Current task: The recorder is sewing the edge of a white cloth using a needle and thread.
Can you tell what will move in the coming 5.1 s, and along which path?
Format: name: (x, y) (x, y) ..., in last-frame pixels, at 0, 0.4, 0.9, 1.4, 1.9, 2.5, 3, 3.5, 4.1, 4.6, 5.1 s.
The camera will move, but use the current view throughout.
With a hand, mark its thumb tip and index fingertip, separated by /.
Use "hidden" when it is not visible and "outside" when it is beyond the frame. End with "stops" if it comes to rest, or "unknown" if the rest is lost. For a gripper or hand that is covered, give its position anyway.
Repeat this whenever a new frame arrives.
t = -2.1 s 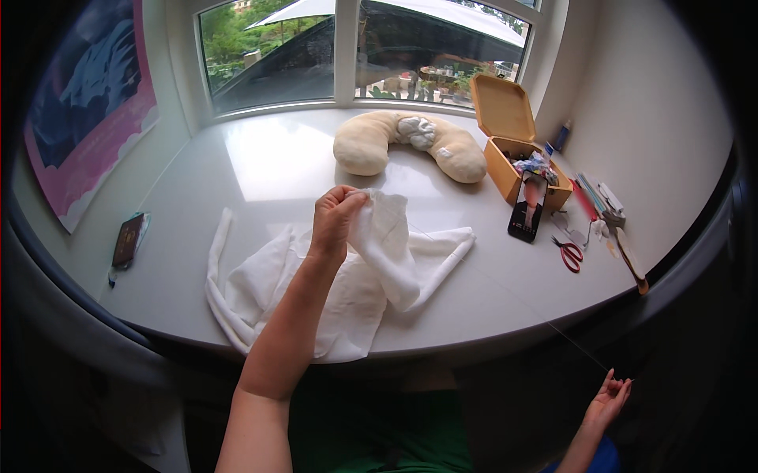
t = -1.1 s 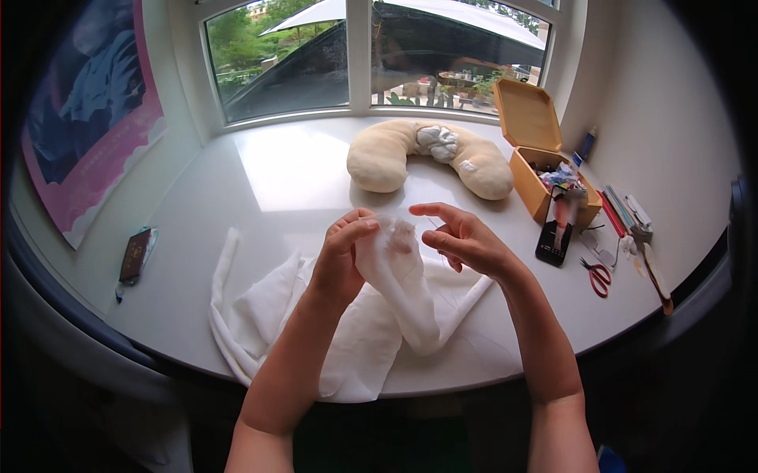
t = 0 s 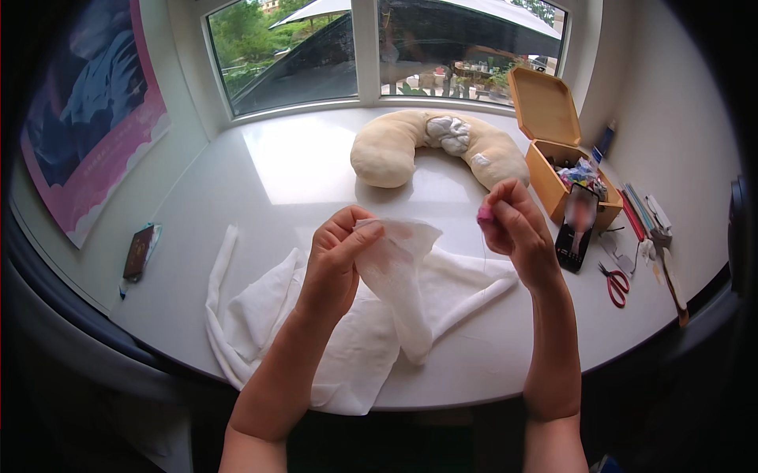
sewing needle with thread: (488, 196) (433, 246) (424, 251) (421, 256) (423, 254) (422, 247) (423, 244) (421, 253) (421, 259) (421, 261) (417, 253)
left hand: (374, 223)/(377, 224) (408, 246)/(409, 249) (407, 256)/(415, 251) (406, 253)/(417, 252) (408, 254)/(417, 251) (418, 262)/(411, 231) (407, 250)/(404, 253) (402, 244)/(401, 251) unknown
right hand: (499, 198)/(489, 197) (454, 252)/(448, 247) (441, 259)/(438, 254) (438, 263)/(436, 258) (435, 266)/(430, 245) (435, 256)/(434, 250) (434, 250)/(429, 251) (433, 255)/(424, 261) (427, 262)/(423, 262) stops

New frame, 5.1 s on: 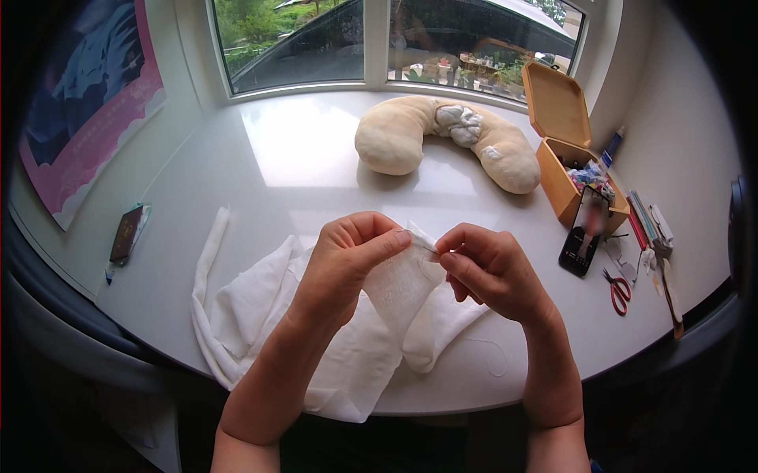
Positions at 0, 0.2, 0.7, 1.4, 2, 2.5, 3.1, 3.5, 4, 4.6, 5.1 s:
sewing needle with thread: (429, 250) (424, 248) (425, 245) (419, 249) (420, 255) (425, 242) (429, 246) (432, 245) (429, 253) (434, 252) (457, 239)
left hand: (406, 232)/(405, 240) (405, 231)/(404, 239) (402, 230)/(400, 233) (403, 232)/(400, 238) (410, 237)/(410, 243) (409, 231)/(409, 239) (416, 241)/(416, 243) (408, 237)/(413, 240) (413, 243)/(417, 249) (428, 258)/(429, 257) (416, 260)/(409, 250)
right hand: (442, 262)/(439, 263) (439, 264)/(437, 259) (438, 260)/(442, 256) (441, 261)/(428, 261) (440, 262)/(430, 266) (451, 254)/(439, 254) (452, 253)/(443, 253) (454, 251)/(447, 251) (452, 264)/(446, 259) (451, 267)/(440, 265) (473, 249)/(461, 245)

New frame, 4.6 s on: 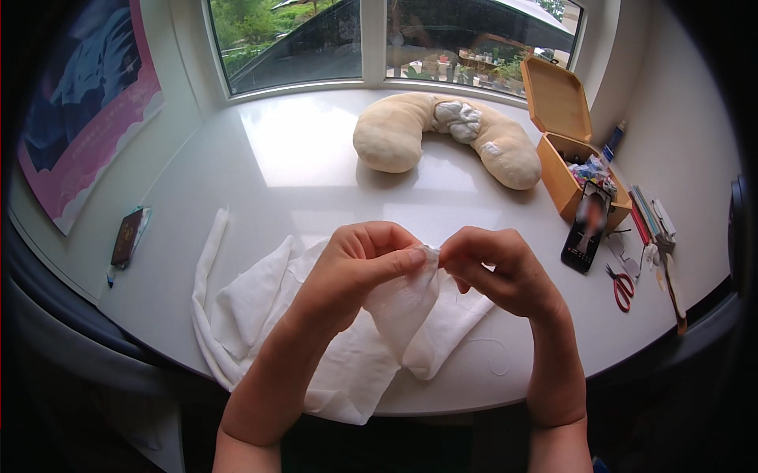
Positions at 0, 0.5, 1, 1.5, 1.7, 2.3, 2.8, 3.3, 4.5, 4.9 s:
sewing needle with thread: (434, 251) (457, 237) (438, 246) (429, 248) (427, 247) (430, 243) (431, 247) (430, 248) (432, 244) (433, 250)
left hand: (427, 256)/(428, 256) (415, 259)/(408, 249) (419, 255)/(416, 255) (419, 249)/(413, 246) (416, 248)/(409, 245) (417, 251)/(416, 250) (413, 244)/(412, 248) (421, 252)/(417, 254) (415, 255)/(414, 251) (421, 256)/(422, 256)
right hand: (452, 265)/(440, 263) (473, 247)/(462, 243) (459, 256)/(448, 254) (460, 259)/(444, 252) (460, 259)/(443, 252) (455, 258)/(444, 249) (455, 258)/(445, 253) (454, 259)/(443, 257) (462, 256)/(454, 250) (458, 258)/(448, 260)

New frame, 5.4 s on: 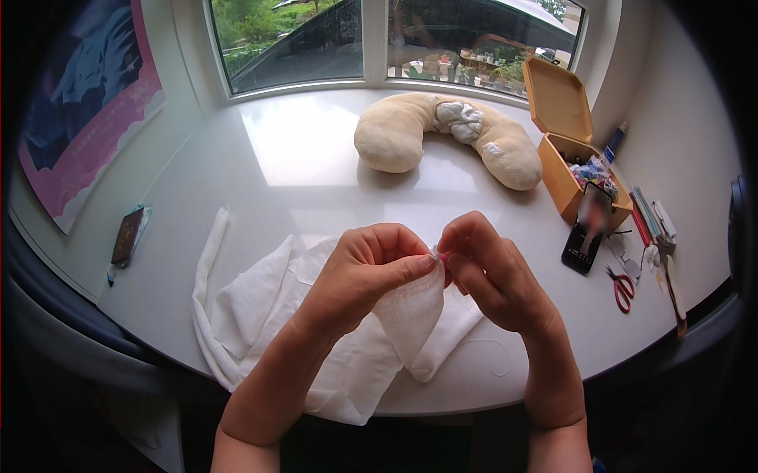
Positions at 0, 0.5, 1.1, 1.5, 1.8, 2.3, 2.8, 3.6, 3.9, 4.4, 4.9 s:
white cloth: (379, 324) (379, 327) (368, 321) (369, 314) (370, 314) (368, 313) (369, 312) (370, 323) (368, 325) (367, 326) (425, 324)
sewing needle with thread: (435, 254) (426, 253) (591, 382) (650, 401) (652, 413) (655, 416) (654, 403) hidden hidden hidden hidden
left hand: (431, 258)/(429, 261) (423, 253)/(421, 258) (382, 217)/(382, 222) (376, 210)/(376, 211) (377, 206)/(378, 207) (371, 204)/(373, 204) (355, 196)/(360, 195) (406, 237)/(407, 235) (417, 237)/(419, 237) (431, 248)/(437, 246) (411, 265)/(411, 257)
right hand: (447, 262)/(449, 252) (434, 263)/(436, 255) (601, 394)/(595, 389) (646, 407)/(647, 399) (656, 417)/(658, 409) (659, 417)/(660, 410) (660, 404)/(660, 399) (455, 240)/(452, 239) (457, 234)/(457, 235) (518, 242)/(525, 249) (655, 252)/(645, 250)

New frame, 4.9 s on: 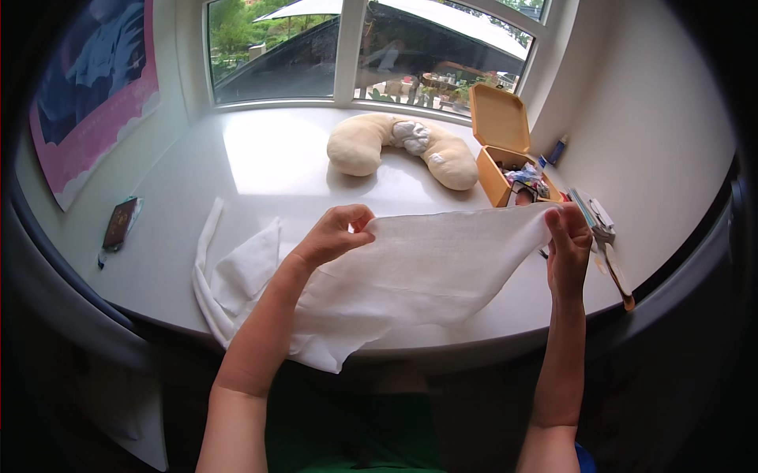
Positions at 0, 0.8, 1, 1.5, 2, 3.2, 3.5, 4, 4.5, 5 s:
white cloth: (385, 274) (375, 244) (358, 229) (327, 226) (340, 233) (348, 235) stops
left hand: (373, 238)/(372, 233) (298, 171)/(301, 176) (271, 157)/(276, 161) (245, 184)/(245, 184) (345, 153)/(348, 147) (361, 186)/(363, 178) (364, 192)/(363, 183) (358, 189)/(356, 189) (361, 197)/(355, 194) (367, 200)/(359, 200)
right hand: (553, 210)/(548, 212) (526, 212)/(522, 213) (497, 206)/(494, 208) (427, 178)/(426, 182) (418, 193)/(420, 194) (423, 189)/(427, 188) stops

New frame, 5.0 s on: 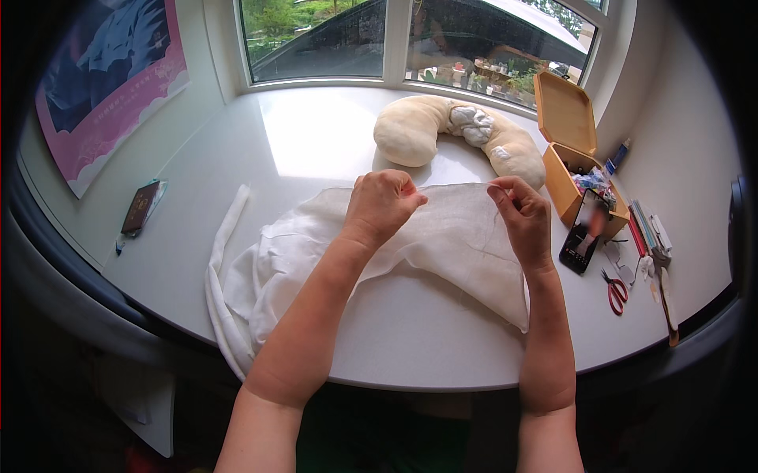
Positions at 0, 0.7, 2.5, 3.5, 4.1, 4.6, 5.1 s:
white cloth: (397, 236) (409, 227) (395, 235) (392, 242) (390, 241) (392, 239) (399, 239)
left hand: (419, 198)/(409, 197) (409, 170)/(406, 169) (415, 178)/(410, 183) (418, 177)/(414, 180) (421, 175)/(417, 177) (421, 175)/(417, 179) (425, 181)/(424, 183)
right hand: (492, 189)/(495, 189) (501, 185)/(502, 183) (474, 246)/(475, 250) (457, 273)/(461, 271) (460, 260)/(459, 262) (455, 253)/(462, 254) (482, 200)/(482, 205)

